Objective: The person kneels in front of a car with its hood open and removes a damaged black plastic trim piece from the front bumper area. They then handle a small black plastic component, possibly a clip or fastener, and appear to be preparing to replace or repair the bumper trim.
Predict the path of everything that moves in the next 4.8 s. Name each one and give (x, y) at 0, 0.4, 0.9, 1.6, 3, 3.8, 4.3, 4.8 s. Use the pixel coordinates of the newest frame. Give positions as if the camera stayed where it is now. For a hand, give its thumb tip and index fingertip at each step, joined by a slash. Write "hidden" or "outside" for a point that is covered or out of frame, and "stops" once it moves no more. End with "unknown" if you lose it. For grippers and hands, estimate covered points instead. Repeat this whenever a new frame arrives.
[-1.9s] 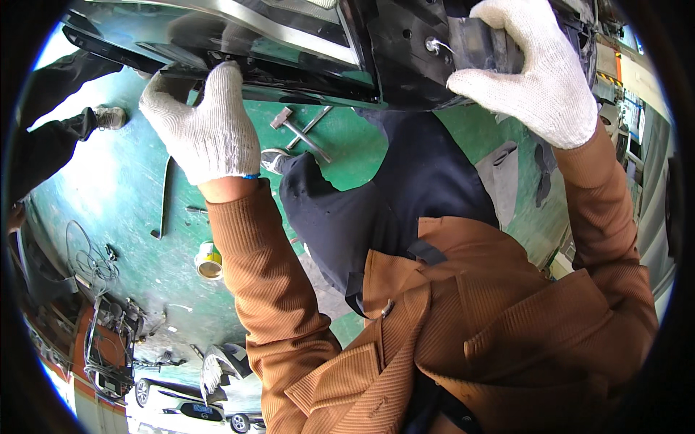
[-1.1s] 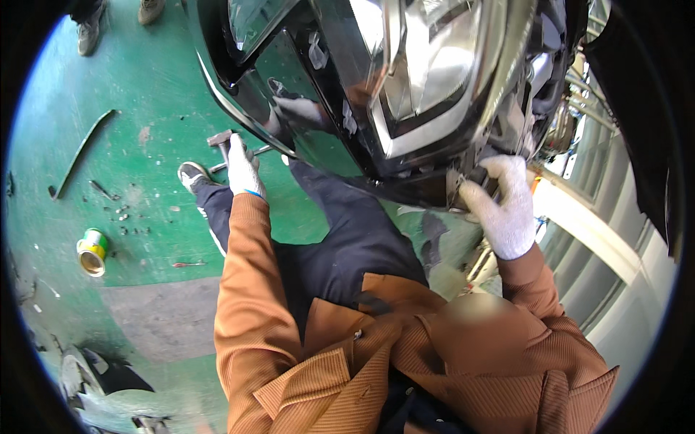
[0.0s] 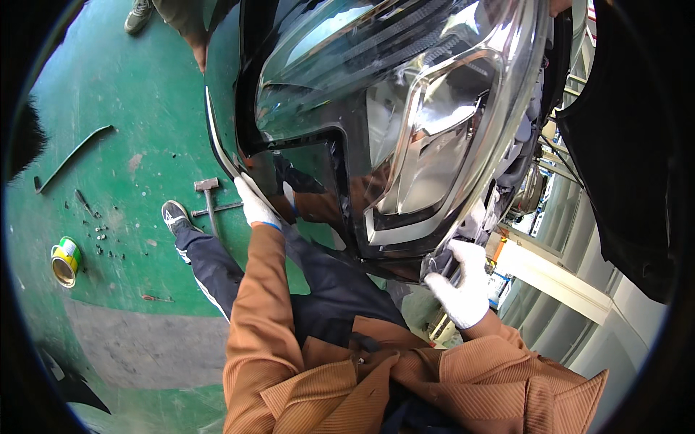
black front bumper with chrome grille: (326, 226) (320, 227) (328, 241) (408, 265) (378, 247) (385, 249) (382, 254) (388, 248)
left hand: (235, 178)/(257, 168) (241, 174)/(257, 161) (238, 176)/(259, 165) (304, 245)/(310, 231) (301, 221)/(291, 203) (240, 174)/(249, 174) (312, 178)/(261, 152) (312, 186)/(279, 162)
right hand: (428, 280)/(448, 244) (410, 293)/(442, 250) (398, 281)/(431, 238) (444, 290)/(431, 289) (447, 260)/(421, 261) (455, 265)/(438, 258) (459, 264)/(440, 258) (463, 262)/(440, 255)

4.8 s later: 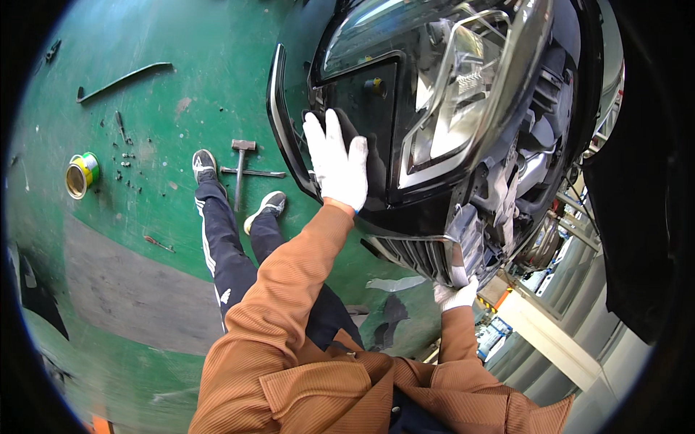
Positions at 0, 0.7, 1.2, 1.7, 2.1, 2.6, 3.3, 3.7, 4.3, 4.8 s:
black front bumper with chrome grille: (407, 230) (397, 228) (390, 214) (418, 243) (434, 264) (440, 272) (441, 269) (441, 269) (440, 275) (424, 261)
left hand: (354, 140)/(329, 114) (352, 151)/(308, 127) (352, 106)/(304, 82) (329, 143)/(316, 132) (417, 213)/(379, 165) (453, 172)/(423, 144) (401, 151)/(397, 135) (418, 179)/(396, 151) (430, 184)/(415, 166) (418, 141)/(381, 121)
right hand: (475, 272)/(454, 262) (474, 273)/(457, 263) (478, 276)/(458, 268) (464, 272)/(443, 268) (446, 284)/(436, 278) (465, 281)/(458, 273) (471, 278)/(458, 273) (464, 286)/(457, 273) (449, 287)/(449, 274) (443, 276)/(440, 272)

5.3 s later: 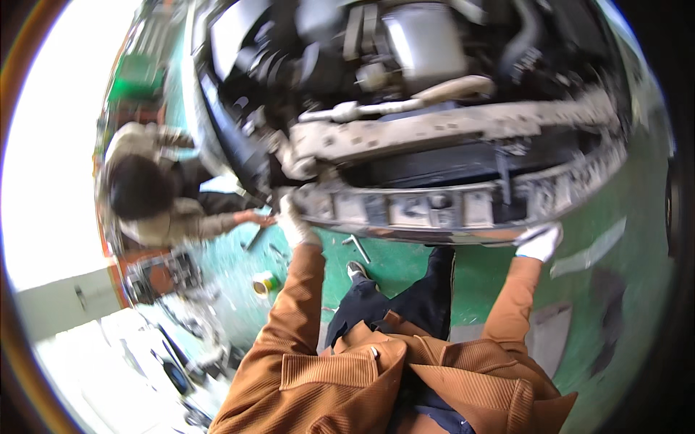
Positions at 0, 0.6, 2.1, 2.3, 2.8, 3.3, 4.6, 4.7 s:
black front bumper with chrome grille: (440, 222) (417, 215) (381, 213) (384, 215) (382, 212) (381, 205) (536, 212) (551, 201)
left hand: (280, 202)/(283, 198) (325, 228)/(302, 221) (247, 203)/(241, 199) (244, 190)/(237, 188) (249, 191)/(241, 190) (255, 192)/(245, 195) (454, 214)/(447, 180) (512, 206)/(517, 167)
right hand: (549, 220)/(543, 215) (576, 201)/(569, 196) (553, 202)/(547, 202) (553, 201)/(547, 201) (548, 200)/(542, 201) (555, 202)/(550, 203) (524, 217)/(523, 213) (515, 223)/(513, 220)

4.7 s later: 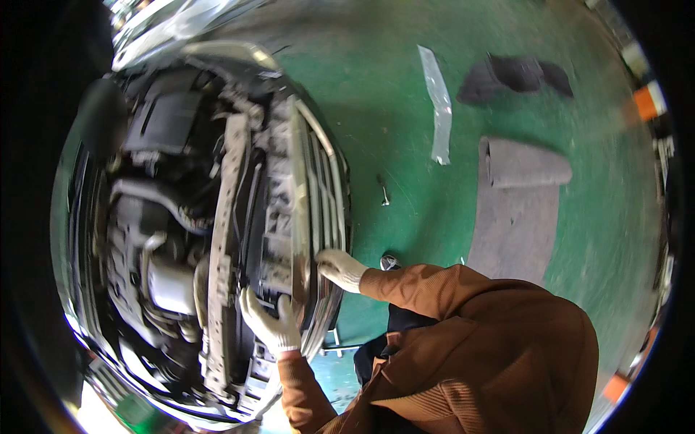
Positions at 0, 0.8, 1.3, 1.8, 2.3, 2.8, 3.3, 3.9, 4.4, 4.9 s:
black front bumper with chrome grille: (313, 228) (310, 188) (319, 199) (314, 174) (320, 174) (303, 160) (316, 144) (313, 145) (305, 141) (305, 168)
left hand: (279, 302)/(246, 293) (306, 261)/(259, 239) (316, 261)/(276, 281) (342, 141)/(348, 157) (327, 142)/(329, 149) (313, 146)/(312, 160) (314, 140)/(323, 146) (325, 165)/(331, 192) (312, 156)/(315, 173) (336, 208)/(331, 211)
right hand: (324, 268)/(324, 264) (476, 211)/(473, 214) (396, 63)/(398, 68) (346, 58)/(348, 61) (348, 101)/(342, 103) (342, 124)/(334, 126) (318, 94)/(313, 97) (284, 85)/(272, 85) (283, 89)/(277, 90) (308, 126)/(306, 130)

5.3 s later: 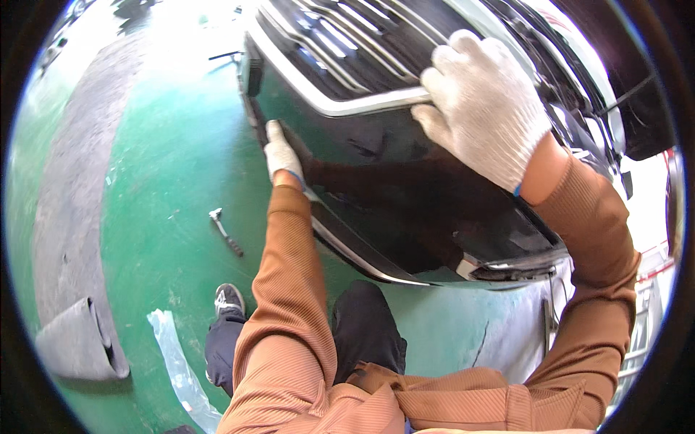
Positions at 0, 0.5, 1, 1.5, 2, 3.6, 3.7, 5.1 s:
black front bumper with chrome grille: (364, 146) (360, 74) (371, 99) (370, 107) (365, 112) (381, 141) (379, 141) (273, 92)
left hand: (264, 122)/(282, 133) (264, 126)/(285, 126) (269, 125)/(293, 125) (270, 128)/(288, 129) (271, 134)/(291, 128) (269, 149)/(288, 151) (269, 148)/(287, 150) (256, 142)/(266, 142)
right hand: (425, 104)/(440, 92) (369, 155)/(370, 147) (337, 177)/(352, 185) (337, 179)/(351, 183) (369, 204)/(384, 205) (469, 26)/(475, 13) (471, 27)/(477, 16) (474, 309)/(479, 305)

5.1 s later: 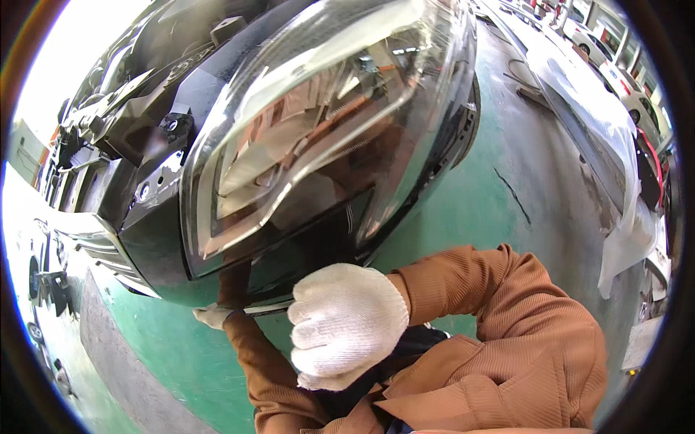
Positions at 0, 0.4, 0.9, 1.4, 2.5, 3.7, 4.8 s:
black front bumper with chrome grille: (163, 266) (155, 281) (161, 263) (187, 266) (218, 267) (254, 259) (295, 276)
left hand: (192, 303)/(198, 291) (199, 304)/(203, 295) (195, 304)/(197, 298) (196, 307)/(200, 296) (197, 300)/(203, 287) (312, 280)/(311, 275) (288, 285)/(294, 280)
right hand: (305, 375)/(331, 348) (305, 329)/(331, 305) (305, 344)/(318, 319) (322, 302)/(341, 295) (380, 239)/(395, 232) (404, 207)/(417, 201) (470, 89)/(447, 93)

